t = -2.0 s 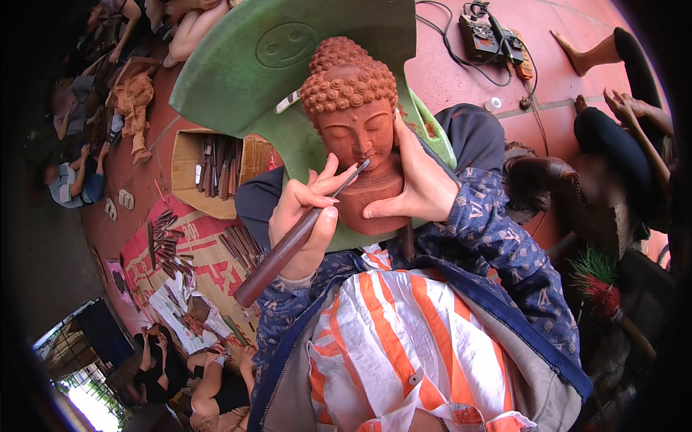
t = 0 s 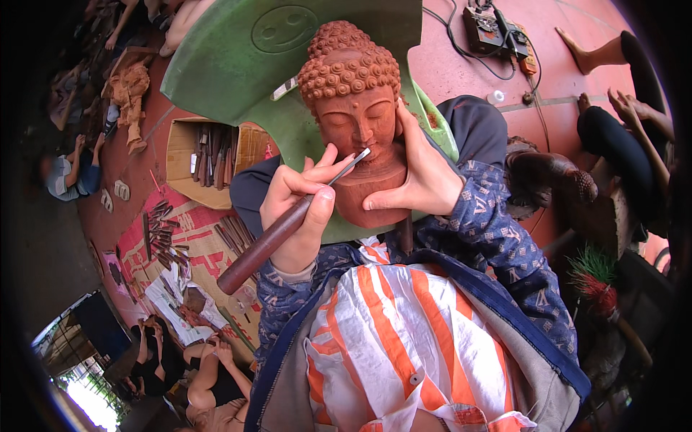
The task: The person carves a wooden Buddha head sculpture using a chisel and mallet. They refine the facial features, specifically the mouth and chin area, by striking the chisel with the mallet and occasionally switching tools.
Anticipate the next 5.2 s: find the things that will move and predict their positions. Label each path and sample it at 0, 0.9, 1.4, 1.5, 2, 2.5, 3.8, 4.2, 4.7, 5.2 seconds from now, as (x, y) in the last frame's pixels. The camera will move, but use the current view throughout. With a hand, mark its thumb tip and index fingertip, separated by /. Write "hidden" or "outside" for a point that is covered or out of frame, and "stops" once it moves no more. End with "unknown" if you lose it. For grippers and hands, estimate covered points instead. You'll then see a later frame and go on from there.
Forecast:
wooden Buddha head sculpture: (355, 119) (351, 120) (352, 120) (352, 120) (351, 119) hidden (346, 121) stops
chisel with dark wooden handle: (289, 222) (294, 232) (279, 220) (282, 222) (283, 225) (291, 233) (288, 234) (296, 242) (272, 226) (305, 245)
left hand: (328, 186)/(312, 189) (346, 189)/(330, 191) (331, 183)/(317, 185) (333, 183)/(319, 185) (333, 184)/(319, 187) (342, 186)/(325, 188) (333, 192)/(316, 192) (343, 195)/(327, 193) (328, 186)/(312, 188) (348, 193)/(333, 188)

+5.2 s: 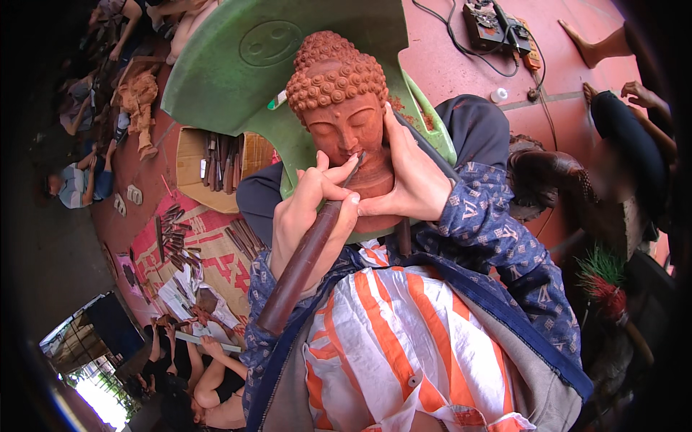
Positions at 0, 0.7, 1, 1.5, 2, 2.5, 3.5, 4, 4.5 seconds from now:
wooden Buddha head sculpture: (344, 126) (341, 127) (337, 127) (335, 129) (334, 129) (331, 130) (339, 129) (350, 125) (351, 125)
chisel with dark wooden handle: (308, 247) (275, 233) (288, 243) (277, 237) (271, 232) (280, 244) (197, 249) (259, 201) (306, 189)
left hand: (349, 196)/(335, 192) (332, 184)/(317, 185) (340, 187)/(322, 182) (331, 192)/(318, 188) (328, 186)/(314, 182) (331, 187)/(317, 181) (206, 205)/(216, 216) (270, 181)/(283, 168) (325, 181)/(322, 154)
right hand: (359, 209)/(392, 101) (357, 209)/(388, 102) (353, 209)/(384, 104) (352, 212)/(383, 105) (350, 214)/(381, 106) (347, 213)/(377, 106) (355, 205)/(384, 102) (388, 180)/(378, 145) (385, 223)/(402, 117)

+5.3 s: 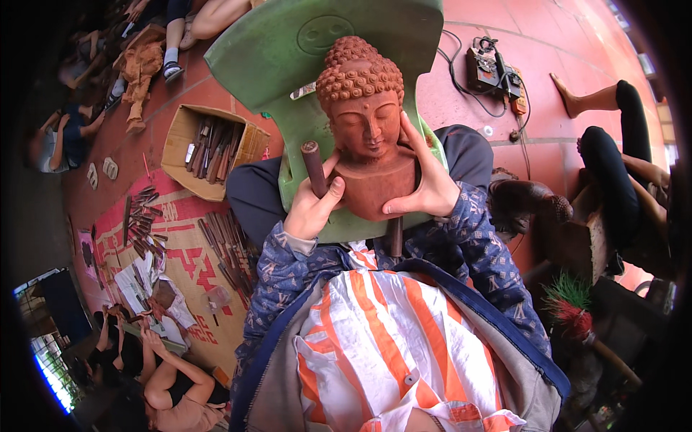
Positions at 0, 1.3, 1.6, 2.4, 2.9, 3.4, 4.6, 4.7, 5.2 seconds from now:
wooden Buddha head sculpture: (364, 126) (358, 129) (358, 129) (357, 136) (360, 137) stops
chisel with dark wooden handle: (319, 184) (414, 258) (451, 216) (465, 160) (465, 163) (463, 166) (470, 171) stops
left hand: (342, 177)/(336, 154) (391, 263)/(388, 236) (362, 233)/(370, 221) (386, 212)/(320, 147) (387, 214)/(321, 147) stops
right hand: (386, 213)/(403, 114) (410, 283)/(397, 249) (434, 242)/(435, 207) (410, 157)/(422, 156) (408, 157)/(423, 158) (405, 164)/(421, 166) (409, 163)/(426, 167) (409, 163)/(425, 167) (404, 173)/(418, 173)

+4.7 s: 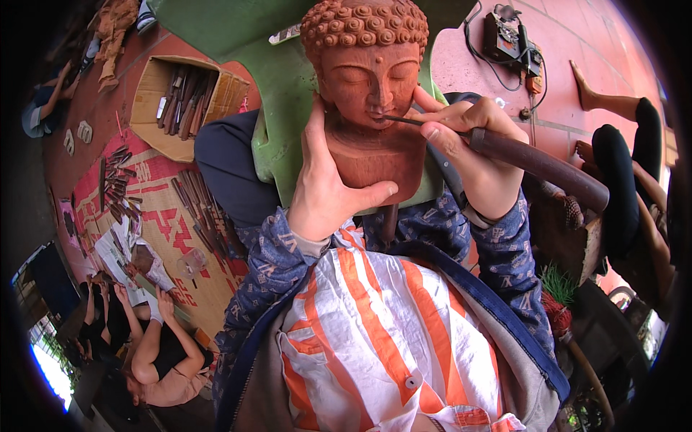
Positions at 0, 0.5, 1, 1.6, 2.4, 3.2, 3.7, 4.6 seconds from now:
wooden Buddha head sculpture: (369, 91) (367, 90) hidden hidden (362, 81) (360, 73) (374, 83) (374, 83)
chisel with dark wooden handle: (504, 149) (501, 146) (503, 139) (497, 140) (483, 139) (476, 233) (418, 229) (200, 228)
right hand: (428, 126)/(448, 133) (420, 136)/(437, 138) (429, 118)/(439, 124) (418, 125)/(433, 133) (411, 122)/(427, 130) (403, 218)/(424, 222) (370, 227)/(380, 219) (464, 135)/(472, 133)

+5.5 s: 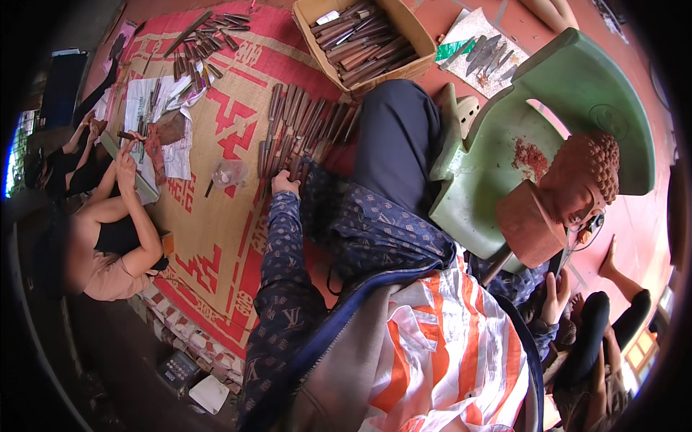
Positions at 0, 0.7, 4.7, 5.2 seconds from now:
left hand: (299, 183)/(288, 174) (284, 186)/(279, 182) (277, 212)/(276, 203) (279, 214)/(279, 207)
right hand: (551, 274)/(556, 265) (544, 269)/(542, 269) (553, 255)/(550, 263) (552, 253)/(550, 260)

